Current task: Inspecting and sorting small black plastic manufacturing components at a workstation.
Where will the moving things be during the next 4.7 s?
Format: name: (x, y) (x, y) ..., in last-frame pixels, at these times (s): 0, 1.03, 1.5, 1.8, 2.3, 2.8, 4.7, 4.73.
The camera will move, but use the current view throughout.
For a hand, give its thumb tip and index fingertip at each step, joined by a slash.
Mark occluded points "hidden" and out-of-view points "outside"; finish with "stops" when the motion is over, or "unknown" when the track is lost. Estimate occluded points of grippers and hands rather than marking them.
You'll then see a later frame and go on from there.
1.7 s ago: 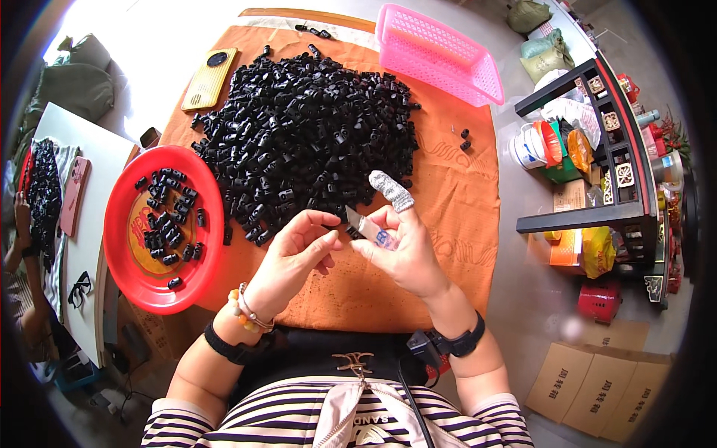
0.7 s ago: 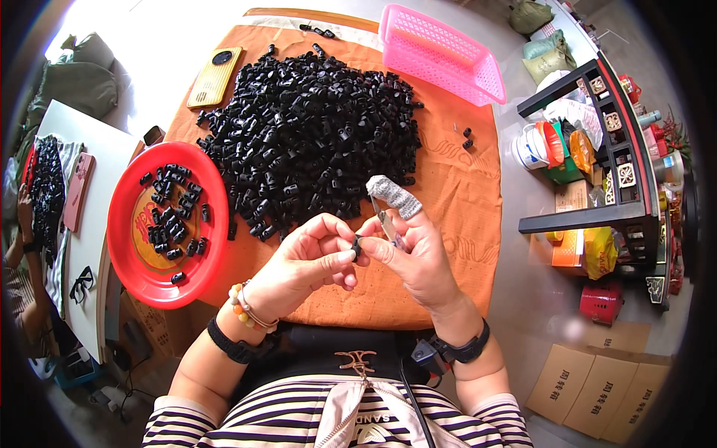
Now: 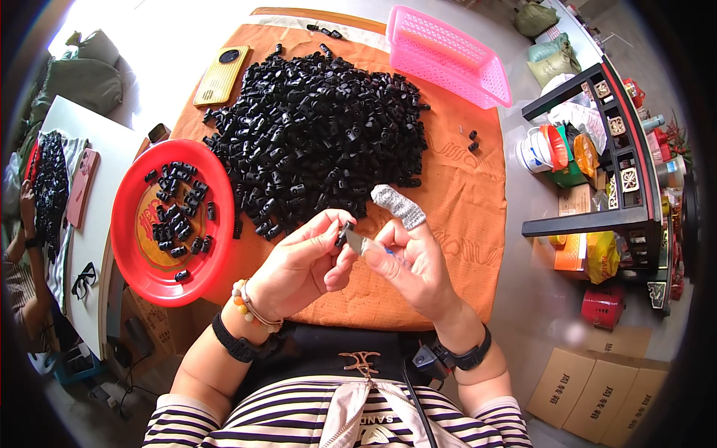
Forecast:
small blade with taped handle: (367, 245) (372, 262) (374, 262) (383, 253) (375, 261) (375, 260) (359, 207) (359, 209)
small black plastic part: (343, 234) (353, 242) (354, 243) (348, 253) (357, 240) (357, 238) hidden hidden
left hand: (333, 228)/(353, 222) (338, 231)/(353, 233) (341, 230)/(354, 235) (342, 230)/(358, 239) (342, 227)/(356, 230) (343, 234)/(354, 227) (294, 230)/(302, 220) (300, 232)/(308, 222)
right hand: (371, 255)/(378, 201) (362, 270)/(365, 231) (365, 270)/(366, 235) (372, 264)/(371, 232) (364, 270)/(368, 227) (368, 267)/(371, 230) (352, 214)/(375, 166) (352, 216)/(374, 167)

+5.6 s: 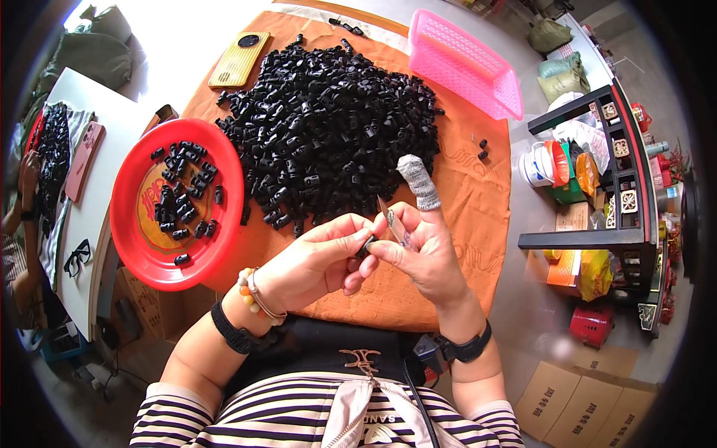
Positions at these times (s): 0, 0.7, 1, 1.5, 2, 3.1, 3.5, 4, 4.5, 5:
small blade with taped handle: (397, 226) (379, 261) (378, 260) (378, 258) (385, 249) (377, 259) (378, 259) (375, 262) stops
small black plastic part: (365, 248) (359, 237) (360, 237) (360, 236) (352, 248) (356, 235) (357, 231) (358, 237) stops
left hand: (360, 231)/(378, 236) (349, 218)/(361, 227) (350, 218)/(358, 230) (349, 218)/(357, 228) (349, 225)/(358, 228) unknown
right hand: (376, 246)/(382, 194) (372, 273)/(394, 193) (370, 271)/(394, 193) (370, 268)/(396, 193) (374, 265)/(410, 185) (370, 264)/(369, 226) (370, 267)/(371, 222) (366, 271)/(372, 223) (370, 270)/(369, 233) (371, 276)/(371, 233)

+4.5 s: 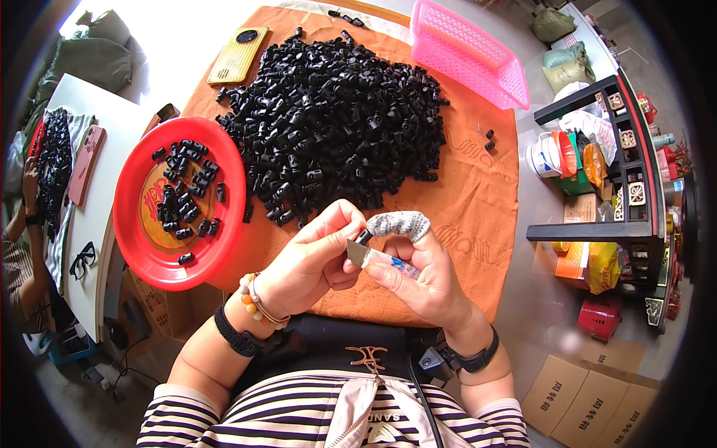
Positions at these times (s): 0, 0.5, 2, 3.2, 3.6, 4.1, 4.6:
small blade with taped handle: (381, 261) (382, 263) (398, 215) (393, 206) (403, 225) (404, 235) (415, 233)
small black plastic part: hidden hidden hidden hidden (383, 225) (376, 234) (353, 227)
left hand: (352, 220)/(359, 229) (352, 218)/(359, 230) (365, 225)/(369, 230) (288, 211)/(302, 193) (362, 225)/(369, 216) (363, 221)/(384, 223) (343, 209)/(362, 220)
right hand: (375, 267)/(374, 228) (375, 272)/(376, 228) (382, 227)/(394, 185) (382, 216)/(411, 167) (382, 240)/(421, 180) (378, 251)/(413, 184) (395, 245)/(394, 202)

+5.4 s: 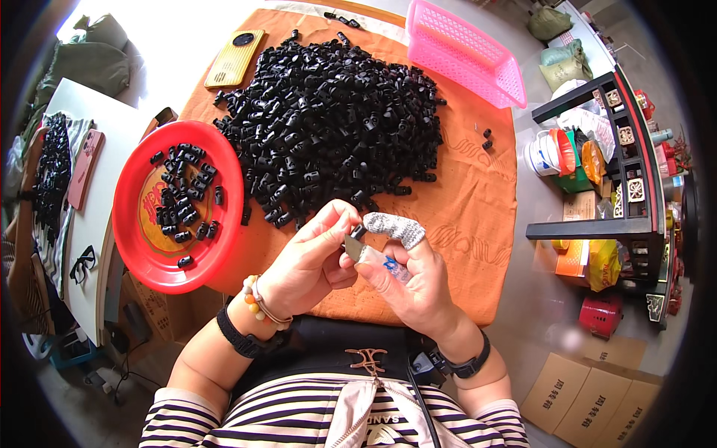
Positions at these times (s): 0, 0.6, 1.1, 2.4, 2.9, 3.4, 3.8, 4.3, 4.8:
small blade with taped handle: (375, 259) (383, 254) (388, 224) (391, 231) (408, 212) (384, 207) (394, 213) (396, 211) (399, 236)
small black plastic part: (356, 233) (351, 244) (359, 245) (360, 243) (253, 204) hidden hidden hidden hidden
small black plastic part: (372, 205) (372, 205) (372, 205) (372, 205) (372, 205) (376, 208) (378, 210) (381, 213) (378, 231)
left hand: (345, 218)/(355, 221) (347, 218)/(358, 228) (356, 221)/(366, 228) (357, 223)/(365, 226) (239, 202)/(250, 193) (203, 197)/(213, 181) (348, 241)/(357, 234) (351, 234)/(357, 224) (364, 234)/(367, 232)
right hand: (367, 263)/(373, 225) (374, 264)/(378, 226) (377, 233)/(385, 194) (379, 244)/(392, 197) (387, 222)/(408, 182) (382, 216)/(395, 174) (387, 223)/(404, 181) (383, 222)/(404, 176) (381, 247)/(404, 191)

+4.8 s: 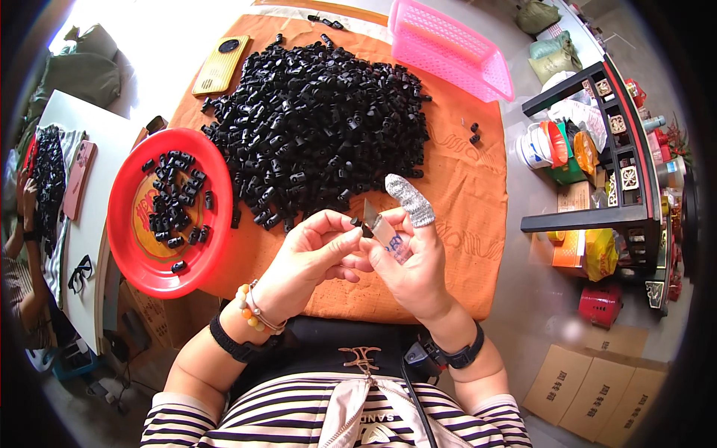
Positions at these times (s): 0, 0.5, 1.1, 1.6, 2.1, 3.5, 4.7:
small blade with taped handle: (385, 233) (390, 232) (373, 268) (378, 262) (371, 273) (374, 271) hidden
small black plastic part: (362, 227) (346, 234) (354, 243) (349, 250) (355, 249) stops
left hand: (350, 232)/(354, 230) (338, 228)/(357, 230) (342, 237)/(352, 232) (339, 239)/(353, 234) (344, 244)/(356, 240) stops
right hand: (368, 244)/(388, 187) (384, 251)/(410, 188) (364, 273)/(389, 205) (366, 277)/(395, 201) (362, 279)/(387, 202) (364, 285)/(391, 202) unknown

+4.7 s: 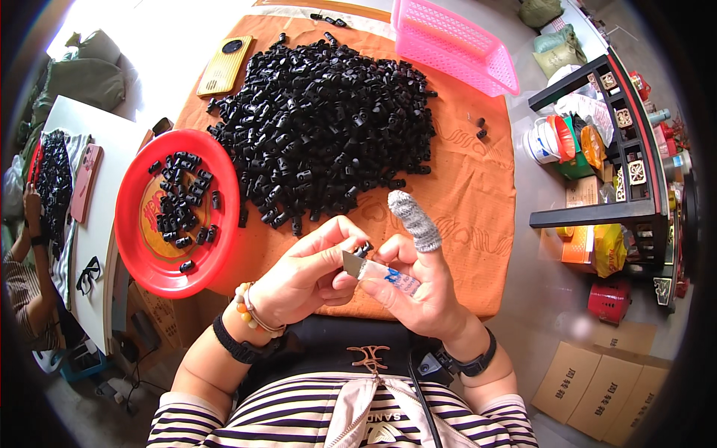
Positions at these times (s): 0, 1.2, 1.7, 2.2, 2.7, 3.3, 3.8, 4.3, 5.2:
small blade with taped handle: hidden (386, 272) (393, 231) (428, 189) (409, 182) (422, 190) (440, 150) (443, 144) (447, 147)
small black plastic part: (362, 251) (358, 248) (358, 252) (250, 206) hidden hidden hidden hidden hidden
small black plastic part: (397, 183) (397, 183) (397, 183) (397, 183) (392, 185) (388, 189) (397, 119) (407, 145) (407, 141)
left hand: (351, 246)/(361, 242) (349, 234)/(361, 239) (351, 237)/(364, 240) (234, 207)/(244, 193) (214, 205)/(220, 183) (371, 169)/(378, 178) (389, 122)/(402, 121) (396, 150)/(402, 150) (390, 143)/(404, 143)

